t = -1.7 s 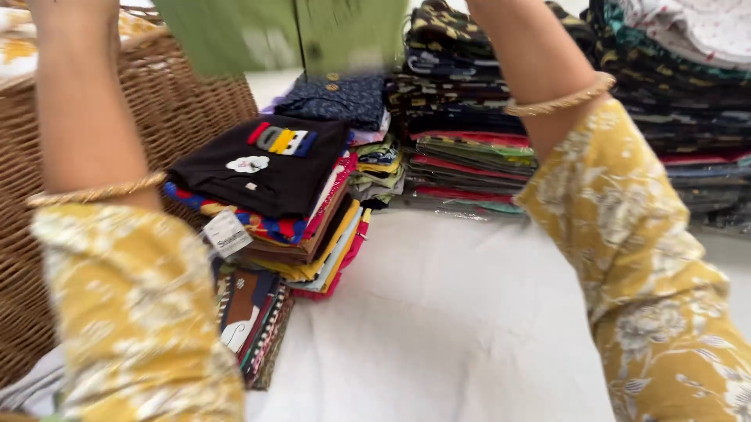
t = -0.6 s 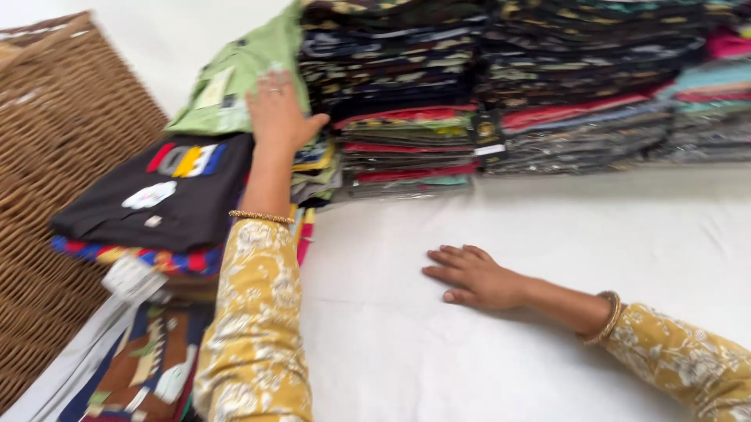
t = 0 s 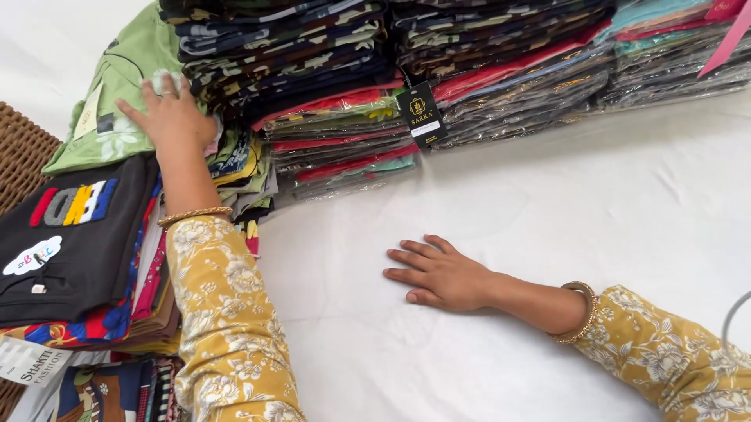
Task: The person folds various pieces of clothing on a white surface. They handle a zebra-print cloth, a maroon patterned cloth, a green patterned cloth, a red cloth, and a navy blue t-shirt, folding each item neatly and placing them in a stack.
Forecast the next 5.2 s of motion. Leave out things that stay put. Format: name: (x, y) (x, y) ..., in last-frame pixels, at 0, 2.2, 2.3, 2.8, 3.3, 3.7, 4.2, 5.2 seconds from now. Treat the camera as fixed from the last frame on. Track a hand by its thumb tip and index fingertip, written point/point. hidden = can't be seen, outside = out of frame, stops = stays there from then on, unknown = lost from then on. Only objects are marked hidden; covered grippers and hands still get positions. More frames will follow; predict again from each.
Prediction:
light green floral shirt: (120, 94) (113, 108) stops
zebra-print cloth: hidden hidden outside (462, 218) (417, 260) (403, 272) (509, 227) (436, 281)
maroon patterned cloth: hidden outside outside (455, 231) (337, 249) (324, 254) (344, 280) (302, 260)
left hand: (210, 122)/(180, 75) outside outside (446, 286)/(412, 217) (309, 240)/(307, 224) (268, 240)/(268, 233) (335, 238)/(333, 222) (370, 272)/(383, 247)
right hand: (406, 298)/(386, 272) outside/(350, 396) outside/(370, 310) (502, 205)/(474, 175) (527, 144)/(520, 135) (457, 292)/(427, 264) (512, 178)/(508, 174) (481, 205)/(463, 188)

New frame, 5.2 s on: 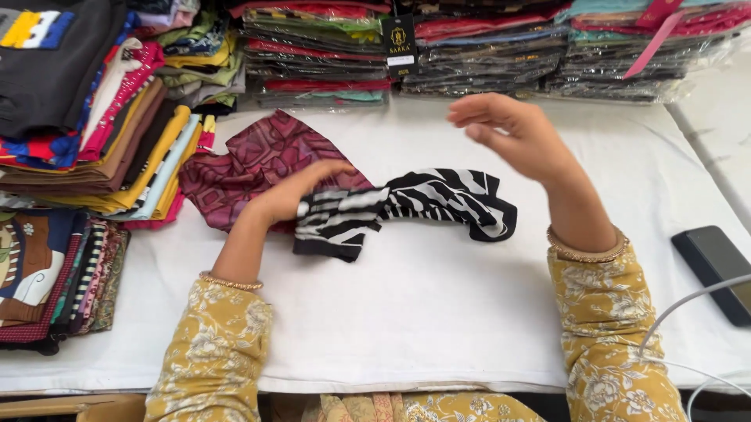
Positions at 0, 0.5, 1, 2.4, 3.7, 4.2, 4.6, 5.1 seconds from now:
zebra-print cloth: (401, 206) (398, 202) (406, 201) (439, 163) (405, 184) (395, 181) stops
maroon patterned cloth: (268, 164) (236, 168) stops
left hand: (336, 192)/(353, 170) (267, 161)/(269, 163) (356, 209)/(347, 183) (279, 143)/(287, 144) (502, 237)/(504, 214) (461, 169)/(456, 163) (464, 177)/(468, 168) (478, 185)/(473, 181)
right hand: (466, 129)/(453, 109) (487, 112)/(476, 101) (488, 172)/(483, 157) (625, 84)/(628, 81) (521, 214)/(521, 210) (509, 234)/(514, 202) (528, 224)/(525, 210) (518, 281)/(504, 259)

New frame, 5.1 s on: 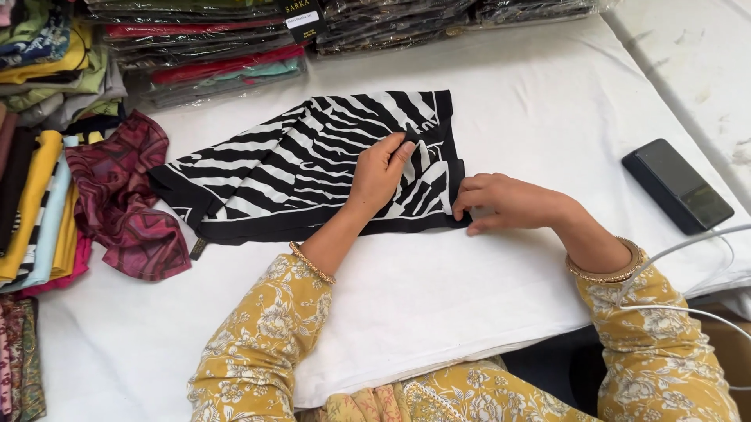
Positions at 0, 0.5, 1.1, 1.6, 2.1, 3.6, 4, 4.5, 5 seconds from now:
zebra-print cloth: (319, 166) (322, 165) (314, 165) (322, 158) (421, 132) (365, 144) (374, 197) (360, 173) (364, 141)
left hand: (413, 145)/(407, 140) (427, 165)/(432, 152) (445, 182)/(451, 173) (454, 193)/(442, 171) (254, 195)/(262, 186) (188, 227)/(195, 219) (206, 262)/(206, 255) (211, 182)/(206, 180) (154, 164)/(149, 159)
right hand: (471, 238)/(455, 218) (469, 193)/(464, 186) (458, 181)/(458, 163) (501, 142)/(508, 135) (587, 89)/(599, 87) (536, 159)/(534, 160) (544, 179)/(540, 177) (491, 127)/(492, 121) (541, 87)/(549, 78)

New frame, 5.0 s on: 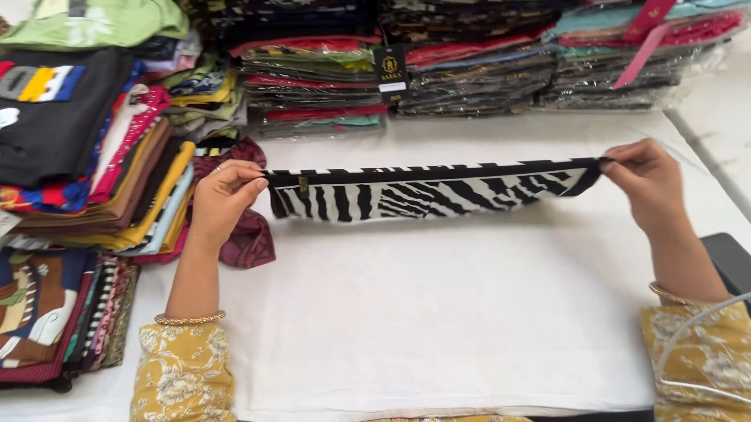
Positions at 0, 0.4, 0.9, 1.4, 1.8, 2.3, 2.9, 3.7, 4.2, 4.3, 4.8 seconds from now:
zebra-print cloth: (432, 191) (450, 188) (440, 214) (440, 208) (419, 206) (367, 210) (382, 200) (360, 200) stops
maroon patterned cloth: (244, 217) (244, 217) (244, 217) (244, 217) (244, 217) (244, 217) (244, 217) (244, 217) (196, 197) (194, 202) (239, 221)
left hand: (263, 184)/(261, 180) (248, 157)/(233, 150) (307, 185)/(298, 178) (303, 189)/(304, 175) (306, 172)/(300, 166) (294, 171)/(297, 171) (305, 173)/(297, 168) (308, 172)/(307, 173) (250, 180)/(248, 176) (266, 174)/(266, 168) (344, 197)/(323, 193)
right hand: (604, 167)/(613, 160) (655, 147)/(677, 133) (573, 181)/(572, 174) (575, 171)/(581, 166) (494, 145)/(502, 142) (324, 169)/(332, 166) (436, 177)/(451, 173) (339, 174)/(353, 169) (394, 171)/(406, 175) (379, 185)/(400, 184) (374, 195)/(387, 185)

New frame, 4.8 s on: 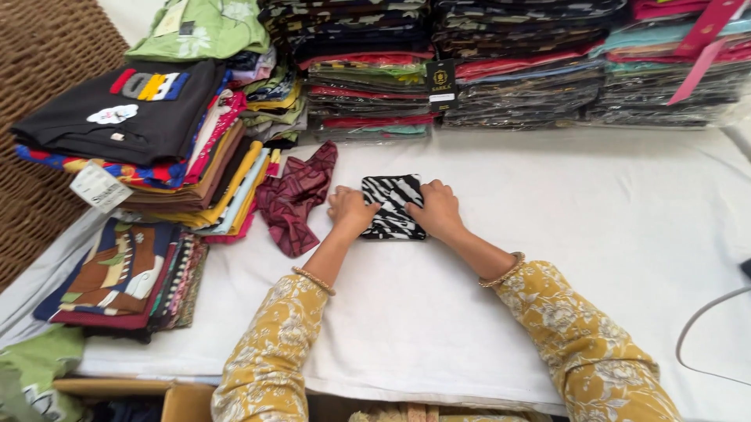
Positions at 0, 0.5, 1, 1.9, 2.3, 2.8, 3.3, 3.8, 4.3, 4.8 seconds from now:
zebra-print cloth: (392, 207) (309, 184) (149, 265) (131, 246) (134, 253) (168, 226) stops
maroon patterned cloth: (295, 199) (295, 199) (354, 186) (479, 188) (481, 185) (483, 191) (508, 194) (542, 219) (489, 226) (485, 97)
left hand: (380, 205)/(362, 201) (303, 154)/(294, 114) (134, 233)/(153, 212) (92, 239)/(92, 207) (109, 257)/(104, 223) (302, 242)/(313, 204) (450, 189)/(458, 177) (514, 218)/(538, 216) (418, 149)/(423, 142) (403, 100)/(408, 91)
right hand: (407, 205)/(420, 197) (360, 230)/(351, 211) (408, 204)/(404, 189) (537, 210)/(539, 190) (541, 208)/(543, 189) (554, 205)/(548, 189) (589, 204)/(577, 196) (538, 246)/(521, 208) (574, 149)/(574, 147) (583, 81)/(584, 81)

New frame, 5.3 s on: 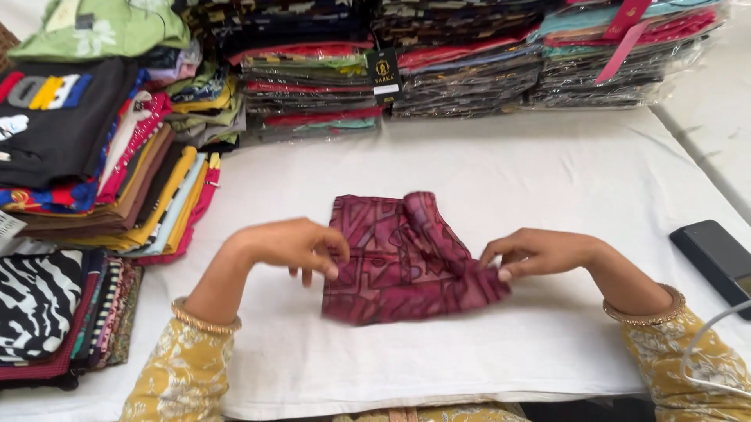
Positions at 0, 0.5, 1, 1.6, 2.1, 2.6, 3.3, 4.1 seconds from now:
maroon patterned cloth: (405, 260) (392, 272) (400, 240) (397, 242) (403, 238) (415, 205) (410, 197) (377, 189)
left hand: (334, 273)/(340, 265) (333, 199)/(328, 192) (380, 199)/(390, 185) (334, 244)/(343, 221) (360, 320)/(368, 296) (358, 188)/(365, 179) (403, 193)/(397, 172) (345, 148)/(349, 154)
right hand: (496, 268)/(483, 262) (416, 201)/(418, 195) (425, 187)/(421, 169) (475, 259)/(467, 235) (509, 303)/(495, 296) (481, 186)/(480, 182) (460, 181)/(470, 173) (381, 160)/(382, 135)

